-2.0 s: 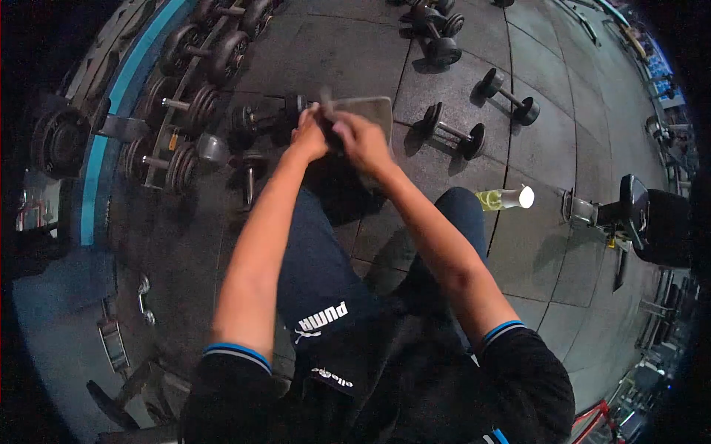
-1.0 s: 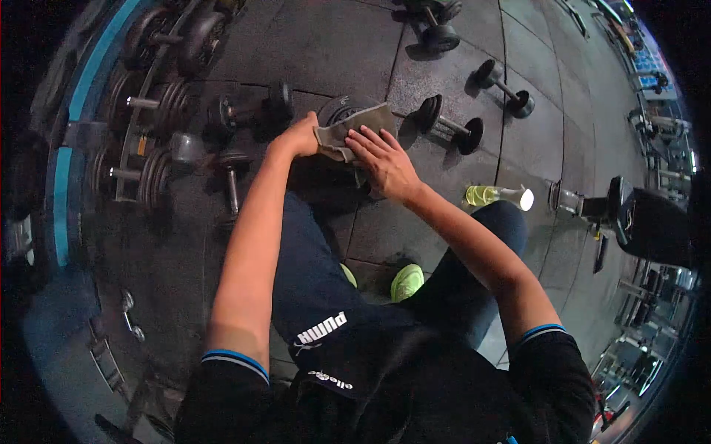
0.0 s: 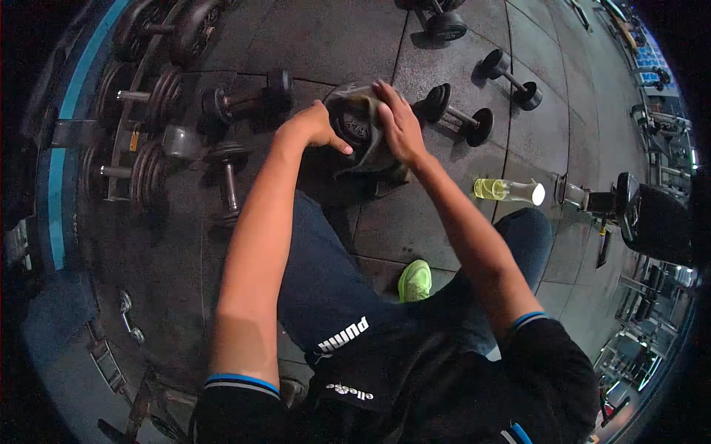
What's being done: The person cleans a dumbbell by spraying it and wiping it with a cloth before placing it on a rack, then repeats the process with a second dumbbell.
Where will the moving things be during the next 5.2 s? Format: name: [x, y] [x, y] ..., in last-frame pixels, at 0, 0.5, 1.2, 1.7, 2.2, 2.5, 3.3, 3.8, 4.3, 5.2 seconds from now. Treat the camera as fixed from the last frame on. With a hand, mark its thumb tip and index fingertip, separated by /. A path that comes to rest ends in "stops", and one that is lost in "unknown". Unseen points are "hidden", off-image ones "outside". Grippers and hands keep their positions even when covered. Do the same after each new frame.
black plate dumbbell marked 16: [353, 133] [357, 127] [363, 123] [363, 129] [363, 124] [362, 122] [389, 119] [390, 119] [389, 121] [395, 114]
olive-grey cleaning cloth: [373, 131] [378, 138] [390, 129] [333, 93] [402, 116] [404, 123] [421, 105] [399, 87] [386, 86] [418, 112]
left hand: [346, 153]/[314, 106] [347, 155]/[311, 101] [346, 153]/[310, 101] [344, 151]/[310, 100] [345, 151]/[310, 101] [348, 149]/[309, 101] [389, 148]/[360, 84] [393, 142]/[363, 78] [390, 141]/[365, 80] [394, 141]/[381, 78]
right hand: [381, 108]/[379, 86] [377, 129]/[389, 98] [383, 145]/[408, 121] [319, 86]/[323, 84] [398, 128]/[409, 117] [395, 135]/[410, 129] [425, 108]/[426, 101] [411, 101]/[410, 85] [395, 92]/[393, 77] [424, 124]/[429, 106]

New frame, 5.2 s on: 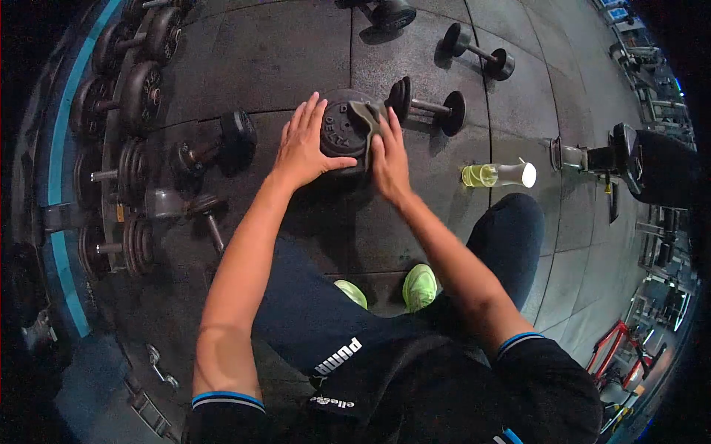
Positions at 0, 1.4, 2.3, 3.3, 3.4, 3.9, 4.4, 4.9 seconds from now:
black plate dumbbell marked 16: [345, 133] [360, 137] [369, 136] [363, 136] [367, 136] [383, 138] [362, 133] [345, 127]
olive-grey cleaning cloth: [370, 124] [364, 93] [557, 230] [516, 237] [530, 238] [516, 224] [502, 210] [488, 198]
clear spray bottle with white top and yellow liquid: [498, 175] [498, 175] [498, 175] [498, 175] [498, 175] [498, 175] [490, 164] [413, 180]
left hand: [352, 163]/[322, 99] [362, 128]/[333, 98] [367, 128]/[333, 91] [371, 133]/[328, 82] [374, 146]/[337, 83] [385, 141]/[363, 81] [359, 122]/[343, 81] [343, 111]/[327, 77]
right hand: [378, 136]/[381, 114] [384, 115]/[386, 96] [635, 206]/[624, 186] [526, 237]/[526, 235] [546, 233]/[544, 233] [503, 197]/[528, 181] [485, 154]/[496, 136] [395, 169]/[396, 144]

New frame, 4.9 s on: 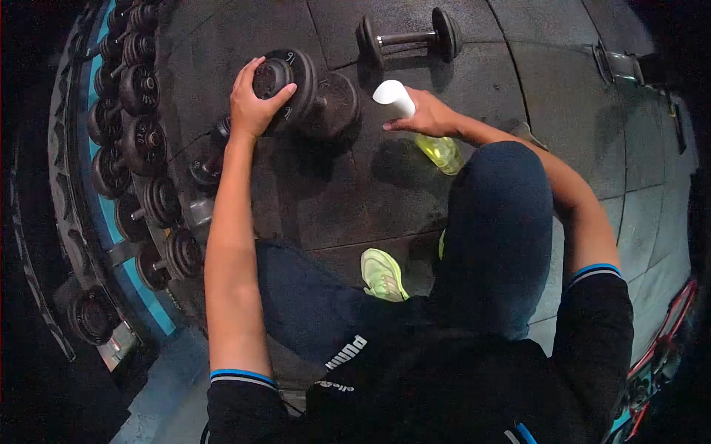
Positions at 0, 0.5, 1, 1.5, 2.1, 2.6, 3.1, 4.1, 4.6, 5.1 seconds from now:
black plate dumbbell marked 16: [307, 100] [309, 97] [309, 97] [312, 102] [320, 104] [344, 110] [329, 113] [302, 113] [307, 114] [320, 113]
olive-grey cleaning cloth: [527, 135] [527, 135] [527, 135] [527, 135] [533, 151] [537, 163] [592, 159] [556, 146] [391, 232] [397, 147]
clear spray bottle with white top and yellow liquid: [422, 131] [417, 136] [409, 120] [423, 111] [483, 74] [496, 85] stops
left hand: [293, 86]/[262, 59] [296, 86]/[266, 57] [297, 92]/[270, 58] [296, 106]/[272, 64] [318, 105]/[287, 62] [335, 111]/[306, 65] [324, 115]/[292, 70] [295, 109]/[263, 72] [310, 110]/[276, 70] [320, 114]/[292, 72]
right hand: [384, 128]/[382, 94] [384, 132]/[378, 105] [380, 114]/[374, 84] [398, 105]/[387, 66] [468, 80]/[480, 35] [533, 185]/[538, 180] [630, 140]/[637, 149] [661, 190]/[665, 165] [488, 198]/[521, 183] [339, 123]/[338, 97]

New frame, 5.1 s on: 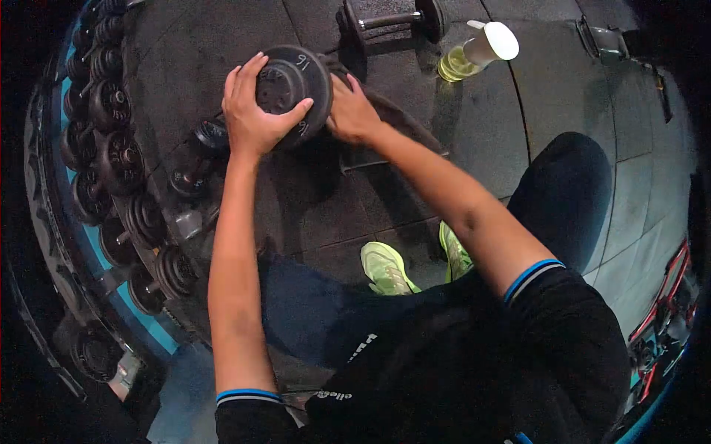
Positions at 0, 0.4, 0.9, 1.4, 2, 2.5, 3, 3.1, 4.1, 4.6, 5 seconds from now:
olive-grey cleaning cloth: [387, 128] [358, 100] [395, 105] [395, 123] [392, 125] [399, 115] [364, 117] [381, 102] [391, 139] [399, 96] [373, 141]
left hand: [302, 98]/[269, 56] [308, 102]/[276, 55] [307, 101]/[276, 53] [307, 100]/[275, 50] [304, 98]/[276, 52] [306, 101]/[278, 54] [296, 104]/[277, 51] [295, 103]/[277, 49] [299, 114]/[287, 47] stops
right hand: [322, 110]/[318, 83] [314, 79]/[308, 55] [318, 95]/[305, 73] [330, 157]/[315, 138] [334, 146]/[319, 125] [341, 124]/[333, 96] [323, 92]/[307, 69] [335, 106]/[320, 82] [347, 112]/[365, 89] [327, 101]/[309, 83] [325, 183]/[312, 171]

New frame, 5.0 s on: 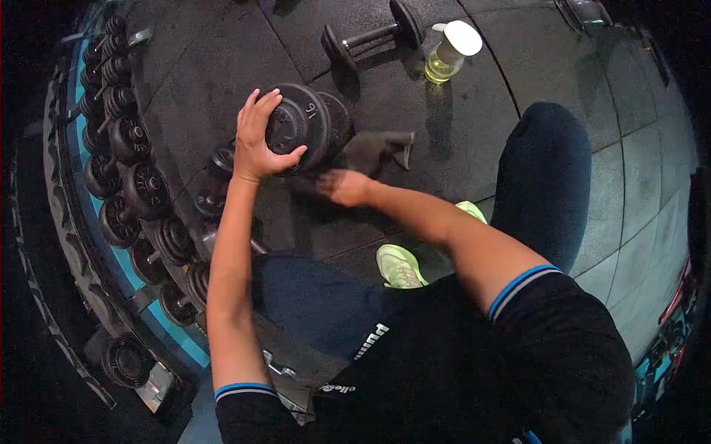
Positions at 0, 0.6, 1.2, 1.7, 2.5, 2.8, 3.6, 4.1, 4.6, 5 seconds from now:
black plate dumbbell marked 16: [307, 128] [300, 127] [301, 129] [331, 161] [358, 196] [370, 188] [370, 191] [390, 200] [299, 153] [285, 138]
olive-grey cleaning cloth: [367, 155] [433, 137] stops
left hand: [300, 144]/[281, 96] [256, 121]/[241, 118] [266, 126]/[245, 131] [350, 209]/[298, 181] [378, 255]/[363, 231] [281, 205]/[276, 206] [267, 198]/[263, 191] [337, 175]/[350, 187] [228, 170]/[248, 169] [233, 155]/[244, 154]
right hand: [333, 195]/[321, 185] [337, 100]/[347, 93] [294, 105]/[307, 97] [369, 176]/[354, 162] [406, 207]/[398, 199] [342, 181]/[345, 175] [350, 182]/[345, 169] [388, 190]/[383, 171] [298, 142]/[289, 120] [288, 148]/[273, 130]

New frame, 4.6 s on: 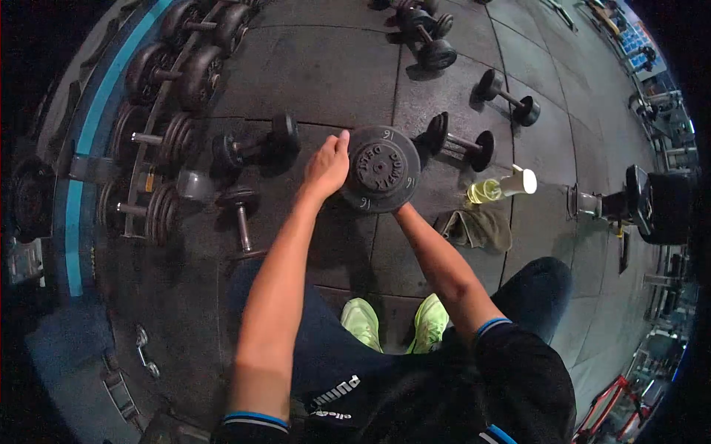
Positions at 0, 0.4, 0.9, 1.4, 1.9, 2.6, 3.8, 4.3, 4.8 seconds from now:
black plate dumbbell marked 16: [378, 173] [373, 154] stops
olive-grey cleaning cloth: [478, 229] [478, 229] [478, 229] [478, 229] [459, 236] [433, 239] [476, 228] [450, 232] [467, 219]
clear spray bottle with white top and yellow liquid: [500, 188] [500, 188] [502, 187] [502, 167] [457, 172] [445, 197] [516, 183] stops
left hand: [347, 131]/[339, 148] [338, 127]/[334, 136] [336, 131]/[326, 139] [473, 217]/[457, 168] [474, 224]/[443, 198] [461, 246]/[446, 249] [443, 259]/[440, 233] [433, 236]/[426, 210] [450, 203]/[449, 172]
right hand: [363, 167]/[370, 147] [354, 165]/[355, 142] [516, 188]/[527, 169] [517, 156]/[532, 148] [442, 175]/[451, 154] [430, 201]/[427, 179] [522, 180]/[529, 181] [467, 215]/[466, 214] [470, 190]/[469, 183]

